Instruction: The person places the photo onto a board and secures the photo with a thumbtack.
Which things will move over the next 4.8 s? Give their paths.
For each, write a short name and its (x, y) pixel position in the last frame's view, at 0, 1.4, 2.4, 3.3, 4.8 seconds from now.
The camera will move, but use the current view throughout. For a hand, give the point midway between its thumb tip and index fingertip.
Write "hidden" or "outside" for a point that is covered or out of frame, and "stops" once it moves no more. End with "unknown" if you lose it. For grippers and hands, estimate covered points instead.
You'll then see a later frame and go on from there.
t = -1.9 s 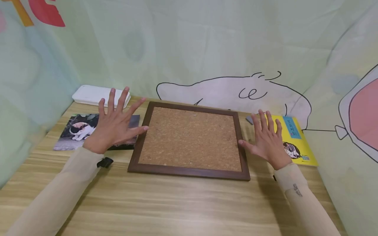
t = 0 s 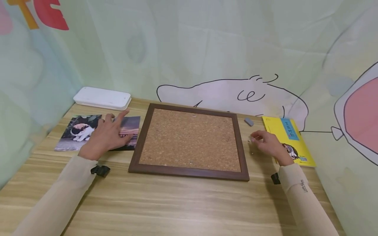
sunset bridge photo: (126, 132) (122, 132) (129, 121) (150, 125) (162, 130)
small metal thumbtack: (249, 141) (249, 140) (245, 128) (230, 125) (219, 124)
left hand: (125, 123) (113, 124) (119, 113) (142, 118) (154, 122)
right hand: (243, 138) (241, 140) (237, 128) (223, 125) (212, 124)

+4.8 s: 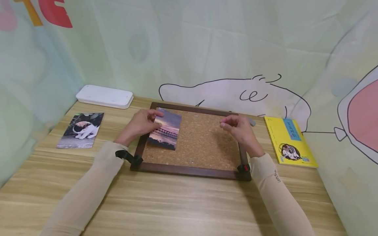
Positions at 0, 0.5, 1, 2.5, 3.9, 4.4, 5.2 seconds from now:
small metal thumbtack: (221, 124) (220, 124) (218, 123) (192, 119) (174, 120) (171, 121) (170, 122)
right hand: (214, 124) (213, 124) (211, 123) (185, 120) (168, 121) (165, 123) (165, 124)

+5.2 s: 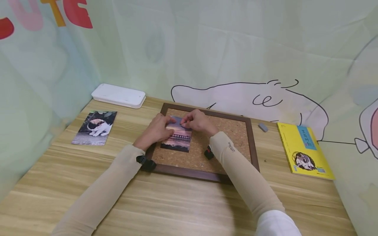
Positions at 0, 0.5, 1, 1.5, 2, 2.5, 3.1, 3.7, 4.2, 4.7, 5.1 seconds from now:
left hand: (168, 126) (168, 126) (168, 126) (168, 126) (168, 126) (168, 126) (168, 126) (168, 126) (167, 125) (158, 123) (144, 120)
right hand: (176, 125) (175, 124) (175, 124) (175, 123) (176, 123) (176, 122) (176, 121) (179, 123) (193, 131) (215, 138) (226, 142)

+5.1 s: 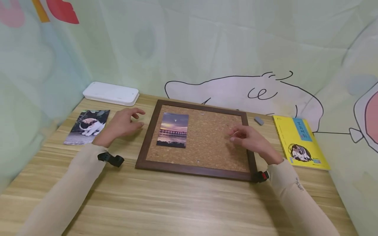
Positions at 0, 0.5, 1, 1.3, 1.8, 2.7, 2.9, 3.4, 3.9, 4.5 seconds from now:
cat photo: (87, 127) (87, 127) (87, 127) (89, 127) (87, 129) (85, 130) (85, 129) (84, 130) (89, 127) (104, 122)
small metal thumbtack: (262, 154) (262, 154) (262, 154) (262, 154) (262, 154) (262, 150) (262, 150) (259, 150) (259, 150) (259, 143)
left hand: (138, 118) (118, 118) (99, 118) (90, 121) (75, 125) (71, 126) (73, 126) (73, 124) (78, 117) (93, 111)
right hand: (222, 137) (232, 141) (242, 141) (247, 144) (255, 150) (255, 153) (255, 152) (253, 150) (252, 149) (251, 141)

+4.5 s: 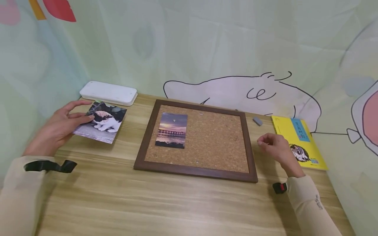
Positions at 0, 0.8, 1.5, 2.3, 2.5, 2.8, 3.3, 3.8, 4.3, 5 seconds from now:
cat photo: (102, 122) (137, 113) (162, 117) (195, 123) (200, 124) (209, 127) (220, 133) (226, 136) stops
small metal thumbtack: (258, 143) (251, 135) (248, 130) (242, 127) (241, 127) (241, 127) (241, 125) (237, 124) (234, 123) (228, 124)
left hand: (90, 111) (124, 111) (149, 115) (181, 121) (187, 122) (196, 124) (207, 130) (213, 133) stops
right hand: (249, 141) (243, 136) (240, 130) (235, 128) (235, 128) (235, 128) (233, 126) (229, 126) (226, 124) (221, 125)

